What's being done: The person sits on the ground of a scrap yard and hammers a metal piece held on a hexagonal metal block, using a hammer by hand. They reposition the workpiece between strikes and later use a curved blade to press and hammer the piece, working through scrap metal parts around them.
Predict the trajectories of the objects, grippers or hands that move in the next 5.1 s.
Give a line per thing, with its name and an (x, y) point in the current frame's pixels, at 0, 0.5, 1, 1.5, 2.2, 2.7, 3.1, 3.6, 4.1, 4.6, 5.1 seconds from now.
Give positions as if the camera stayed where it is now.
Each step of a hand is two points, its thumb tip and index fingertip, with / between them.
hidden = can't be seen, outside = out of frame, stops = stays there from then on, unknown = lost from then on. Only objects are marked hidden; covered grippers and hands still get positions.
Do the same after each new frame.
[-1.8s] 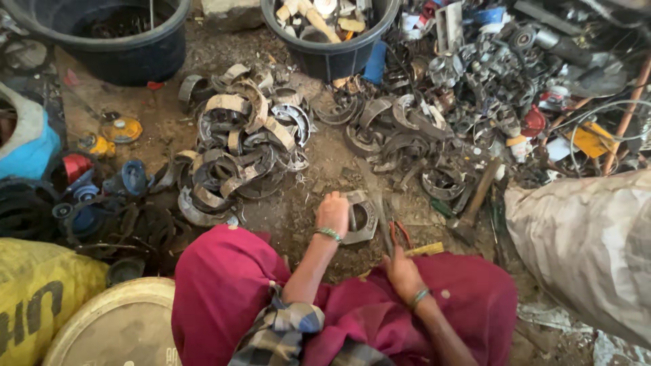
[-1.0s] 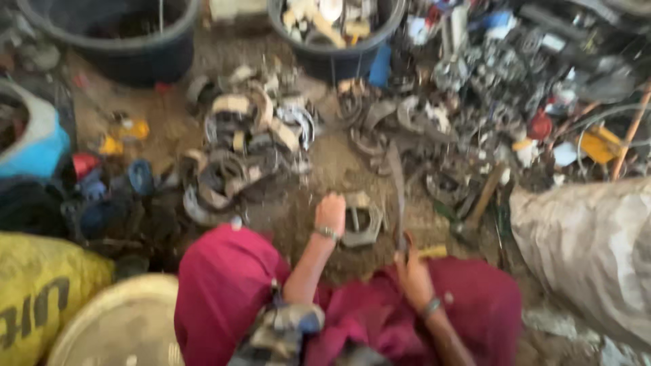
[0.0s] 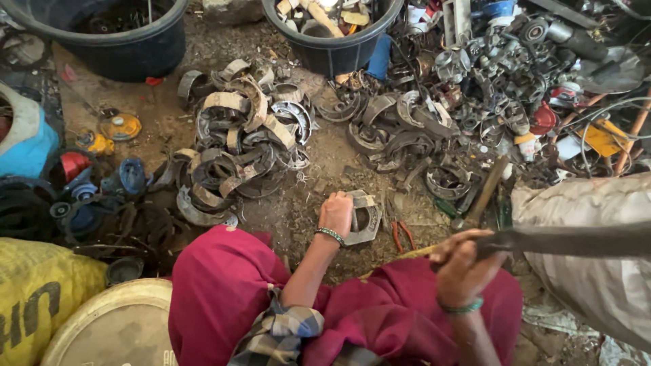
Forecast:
long curved metal blade: (565, 241) (492, 177) (397, 201) (383, 211) (395, 210) (513, 222) (400, 211) (401, 212) (399, 216) (397, 213) (405, 193)
curved brake shoe: (359, 201) (358, 200) (357, 198) (358, 195) (357, 196) (362, 198) (357, 203) (344, 177) (327, 179) (333, 192) (328, 198)
left hand: (347, 206)/(348, 205) (345, 206)/(346, 204) (343, 203)/(345, 203) (346, 202)/(347, 201) (346, 202)/(346, 202) (348, 205)/(349, 204) (343, 207)/(347, 196) (347, 198)/(338, 183) (331, 178)/(324, 171) (326, 181)/(320, 180) (318, 192)/(317, 193)
right hand: (461, 249)/(459, 242) (441, 246)/(439, 247) (395, 257)/(399, 256) (392, 254)/(398, 256) (396, 252)/(401, 254) (438, 230)/(431, 243) (401, 268)/(405, 265) (398, 260)/(399, 267) (395, 259)/(398, 267) (391, 259)/(398, 262) (383, 270)/(391, 257)

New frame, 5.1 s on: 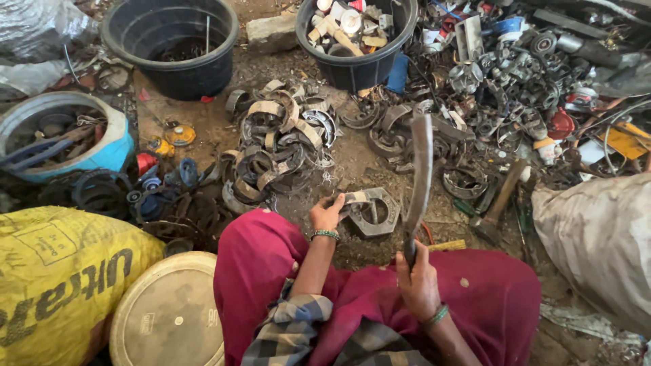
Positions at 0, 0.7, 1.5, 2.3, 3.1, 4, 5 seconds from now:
long curved metal blade: (420, 188) (376, 207) (427, 169) (490, 218) (398, 175) (443, 178) (522, 173)
right hand: (400, 259)/(408, 248) (390, 254)/(398, 247) (424, 238)/(429, 231) (418, 237)/(420, 237) (400, 238)/(407, 237) (411, 236)/(416, 230) (446, 232)/(447, 229)

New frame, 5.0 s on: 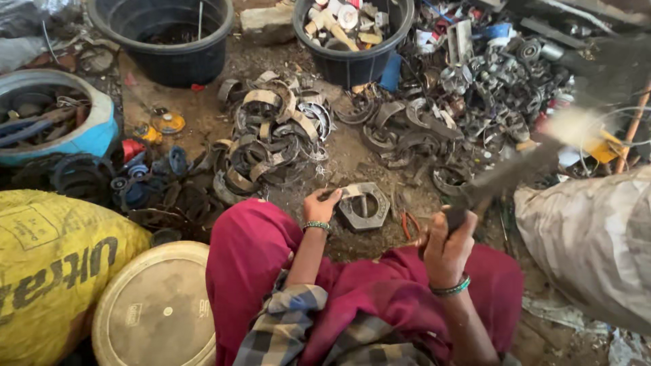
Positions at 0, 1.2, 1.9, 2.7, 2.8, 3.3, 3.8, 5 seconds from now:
long curved metal blade: (509, 171) (547, 167) (384, 195) (448, 137) (530, 140) (410, 159) (373, 183) (388, 154)
right hand: (436, 226)/(437, 223) (432, 221)/(431, 216) (379, 233)/(385, 234) (422, 212)/(419, 225) (444, 211)/(442, 213) (404, 226)/(410, 222) (380, 233)/(387, 233) (387, 219)/(396, 220)

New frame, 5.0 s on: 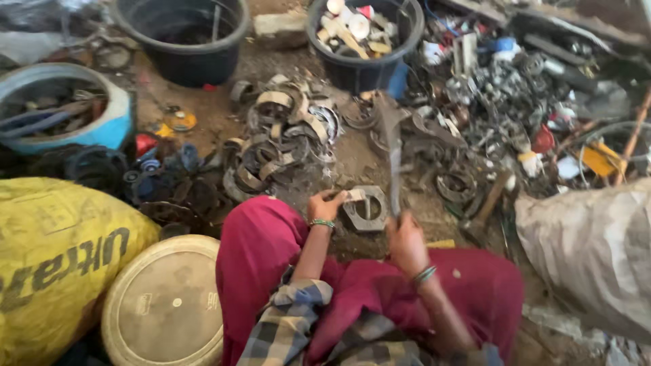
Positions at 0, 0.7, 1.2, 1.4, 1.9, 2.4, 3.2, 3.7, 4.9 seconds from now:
long curved metal blade: (394, 158) (461, 141) (363, 197) (377, 201) (384, 227) (385, 226) (410, 176) (387, 174) (437, 151)
right hand: (392, 221)/(400, 222) (421, 218)/(425, 218) (373, 249)/(383, 244) (377, 252)/(384, 252) (377, 258)/(378, 264) (378, 256)/(379, 265) (393, 245)/(400, 234) (388, 238)/(395, 233) (408, 227)/(411, 227)

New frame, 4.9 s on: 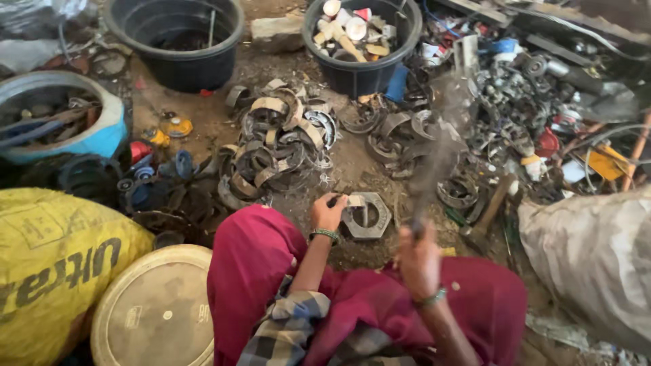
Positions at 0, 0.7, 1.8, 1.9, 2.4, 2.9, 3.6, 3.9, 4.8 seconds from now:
long curved metal blade: (437, 158) (516, 163) (418, 162) (498, 175) (466, 150) (405, 177) (366, 211) (372, 217) (379, 208)
right hand: (407, 236)/(411, 236) (423, 238)/(425, 235) (393, 241)/(406, 230) (407, 242)/(416, 229) (418, 229)/(421, 227) (400, 235)/(407, 233) (371, 263)/(377, 263) (368, 265)/(372, 267) (381, 259)/(389, 252)

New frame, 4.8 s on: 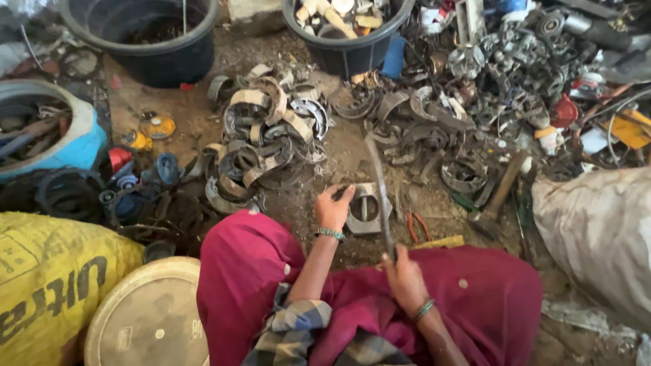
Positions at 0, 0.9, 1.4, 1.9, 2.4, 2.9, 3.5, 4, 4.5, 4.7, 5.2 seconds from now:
long curved metal blade: (381, 198) (371, 199) (369, 199) (378, 201) (379, 194) (382, 183) (387, 167) (387, 198) (387, 220) stops
left hand: (352, 187)/(348, 187) (353, 186)/(349, 186) (351, 185)/(349, 184) (353, 185)/(349, 184) (352, 185)/(349, 184) (352, 185)/(348, 185) (351, 184)/(348, 184) (341, 189)/(337, 175) (349, 195)/(350, 177) (362, 216)/(355, 190) (344, 199)/(353, 186)
right hand: (385, 253)/(394, 244) (385, 251)/(392, 240) (382, 249)/(391, 241) (381, 242)/(392, 236) (381, 239)/(392, 234) (384, 237)/(394, 234) (387, 238)/(398, 234) (388, 247)/(390, 249) (382, 256)/(383, 257) stops

